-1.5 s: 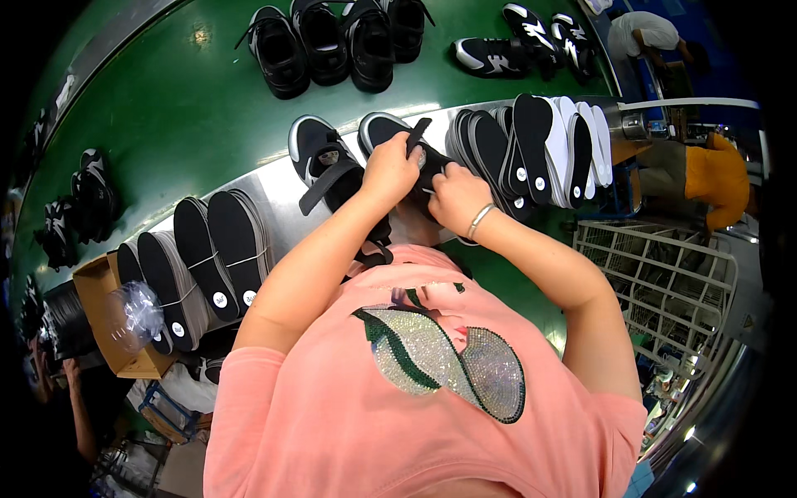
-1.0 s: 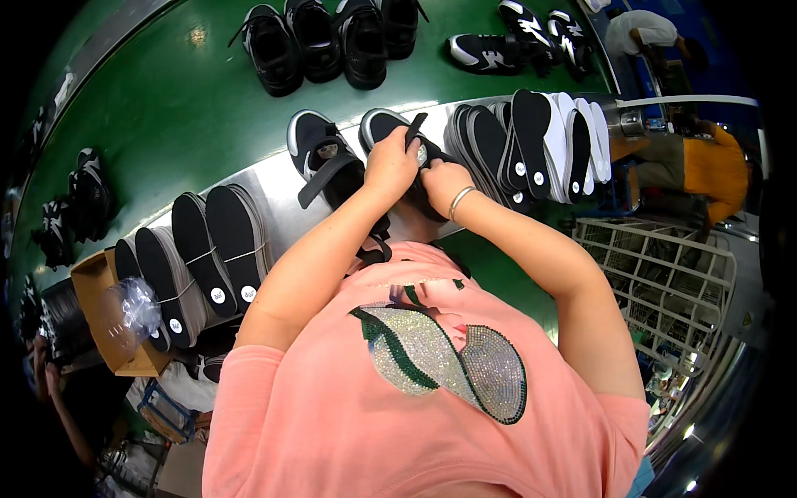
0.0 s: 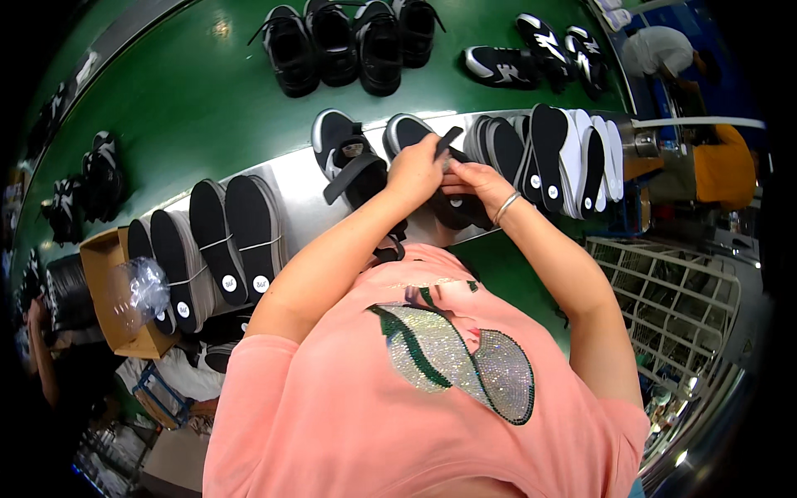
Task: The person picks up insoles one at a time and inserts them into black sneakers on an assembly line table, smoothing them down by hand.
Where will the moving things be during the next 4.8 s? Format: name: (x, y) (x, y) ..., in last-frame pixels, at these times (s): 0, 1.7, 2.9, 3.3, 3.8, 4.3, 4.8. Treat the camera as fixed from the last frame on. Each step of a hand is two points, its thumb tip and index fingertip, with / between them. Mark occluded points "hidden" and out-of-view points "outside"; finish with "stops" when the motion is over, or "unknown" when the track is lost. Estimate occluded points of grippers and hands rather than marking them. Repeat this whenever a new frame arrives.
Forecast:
black sneaker with strap: (351, 166) (365, 190) (360, 185) (360, 185) (341, 175) (161, 88) (151, 144)
black sneaker with strap: (436, 171) (429, 177) (429, 177) (429, 177) (398, 171) (231, 76) (178, 120)
black sneaker with strap: (501, 67) (501, 67) (501, 67) (501, 67) (501, 67) (478, 72) (501, 31)
left hand: (445, 151)/(438, 146) (355, 135)/(356, 146) (385, 166)/(380, 155) (132, 279)/(126, 271) (412, 214)/(383, 157) (192, 111)/(159, 79) (236, 75)/(213, 64)
right hand: (448, 170)/(445, 176) (368, 166)/(362, 159) (394, 149)/(394, 149) (454, 168)/(457, 157) (432, 226)/(433, 204) (513, 89)/(513, 74) (434, 37)/(443, 33)

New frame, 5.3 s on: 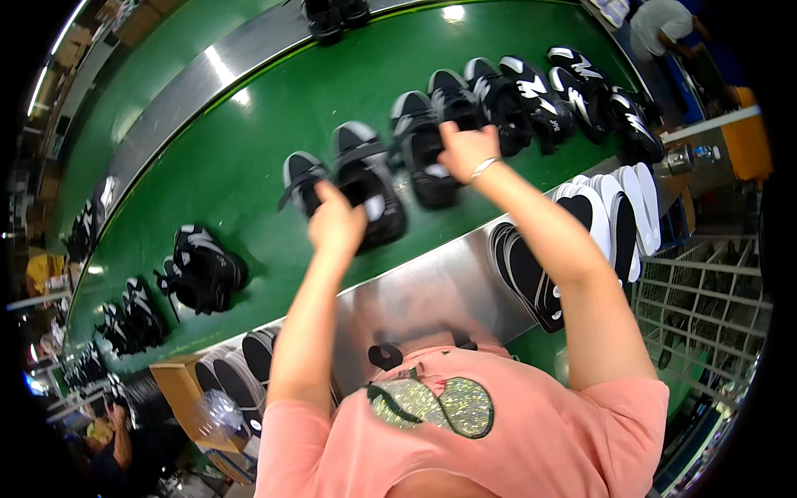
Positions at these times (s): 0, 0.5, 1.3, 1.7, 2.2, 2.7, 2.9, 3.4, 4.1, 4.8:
black sneaker with strap: (314, 193) (352, 191) (364, 211) (353, 215) (353, 214) (357, 217) (356, 218) (355, 224) (309, 231) (309, 231)
black sneaker with strap: (370, 183) (385, 170) stops
black sneaker with strap: (423, 149) (430, 167) stops
black sneaker with strap: (458, 112) (455, 132) stops
black insole: (580, 230) (572, 238) (472, 214) (377, 222) hidden hidden hidden (318, 242) stops
clear plastic container: (218, 417) (218, 417) (218, 417) (218, 417) (218, 417) (218, 417) (218, 417) (218, 417) (218, 417) (452, 292)
left hand: (358, 209)/(315, 187) (360, 202)/(341, 185) (349, 176)/(346, 178) (349, 185)/(346, 191) (346, 186)/(344, 196) (341, 192)/(342, 200) (341, 191)/(341, 198) (340, 194)/(340, 198) (250, 346)/(226, 346) (441, 330)/(443, 320)
right hand: (445, 159)/(447, 141) (557, 232)/(582, 211) (479, 248)/(482, 230) (392, 241)/(390, 229) (385, 237)/(384, 232) (384, 237)/(386, 230) (387, 237)/(390, 233) (352, 222)/(360, 228) (433, 216)/(429, 217) (471, 305)/(460, 296)

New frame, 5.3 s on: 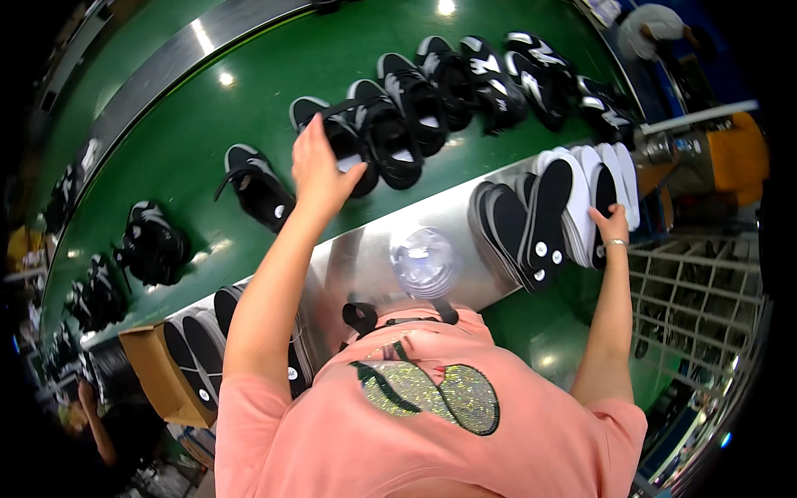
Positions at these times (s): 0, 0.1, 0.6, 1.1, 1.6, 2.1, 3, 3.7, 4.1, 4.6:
black sneaker with strap: (336, 147) (333, 149) (341, 172) (334, 177) (326, 175) (329, 176) (283, 161) stops
black sneaker with strap: (384, 133) (384, 133) (384, 133) (384, 133) (384, 133) (384, 133) (384, 133) (383, 134) (380, 148) (376, 155)
black insole: (603, 205) (607, 204) (414, 198) (362, 189) hidden hidden (290, 178) (282, 174) stops
black insole: (548, 214) (548, 214) (548, 214) (548, 214) (548, 214) (548, 214) (548, 214) (570, 192) (453, 147) (392, 162)
left hand: (359, 168)/(323, 120) (353, 156)/(314, 106) (331, 144)/(315, 144) (317, 149)/(308, 154) (315, 152)/(307, 158) (314, 153)/(306, 158) (262, 137)/(254, 124) (387, 142)/(372, 122) (380, 122)/(373, 120) (372, 124)/(368, 132)
right hand: (593, 211)/(613, 208) (598, 207)/(617, 207) (394, 188)/(404, 191) (392, 214)/(387, 195) (355, 195)/(355, 190) (361, 201)/(363, 197) (440, 218)/(438, 216) (555, 200)/(581, 195) (477, 176)/(481, 173) (412, 181)/(410, 177)

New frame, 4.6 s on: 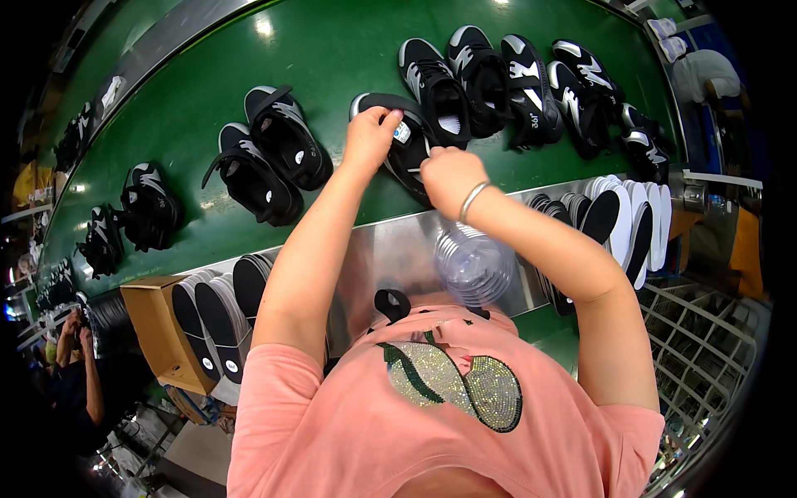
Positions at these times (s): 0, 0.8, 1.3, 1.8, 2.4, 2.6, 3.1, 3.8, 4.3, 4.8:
black sneaker with strap: (398, 147) (399, 145) (394, 145) (399, 149) (405, 154) (390, 151) (353, 122) stops
black sneaker with strap: (435, 92) (435, 92) (435, 92) (435, 92) (435, 92) (435, 92) (435, 92) (421, 105) (451, 113) (453, 110)
black sneaker with strap: (481, 80) (481, 80) (481, 80) (481, 80) (481, 80) (481, 80) (481, 80) (488, 76) (518, 103) (518, 103)
black insole: (415, 159) hidden hidden hidden (423, 179) (402, 167) (345, 138) hidden hidden hidden
left hand: (400, 111)/(394, 117) (397, 115)/(391, 121) (393, 118)/(388, 124) (395, 118)/(390, 122) (393, 124)/(390, 124) (365, 117)/(362, 112) (429, 107)/(391, 67) (411, 126)/(382, 87) (434, 137)/(409, 94) (440, 140)/(419, 97)
right hand: (433, 183)/(431, 178) (423, 178)/(420, 174) (411, 175)/(411, 169) (420, 179)/(420, 173) (399, 143)/(399, 154) (424, 171)/(423, 178) (533, 186)/(527, 166) (486, 124)/(489, 112) (599, 111)/(608, 103) (628, 118)/(631, 113)

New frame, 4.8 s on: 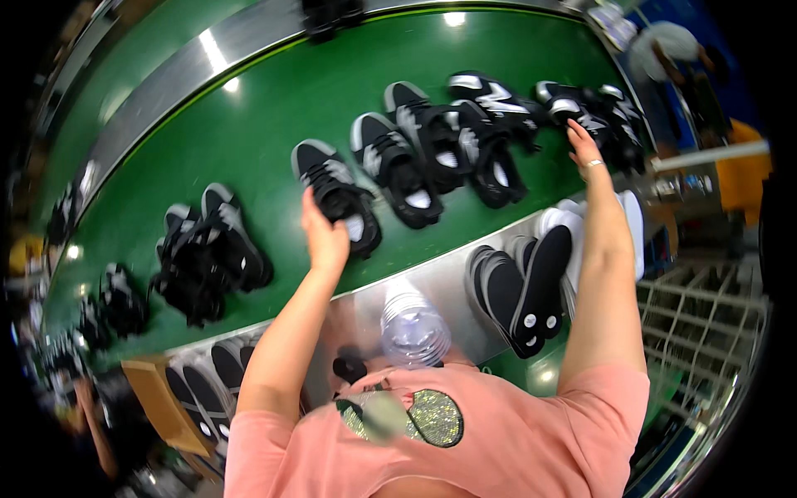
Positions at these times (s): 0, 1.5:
black sneaker with strap: (335, 197) (342, 227)
left hand: (336, 223)/(307, 188) (330, 222)/(323, 207)
right hand: (563, 129)/(568, 121) (592, 270)/(608, 261)

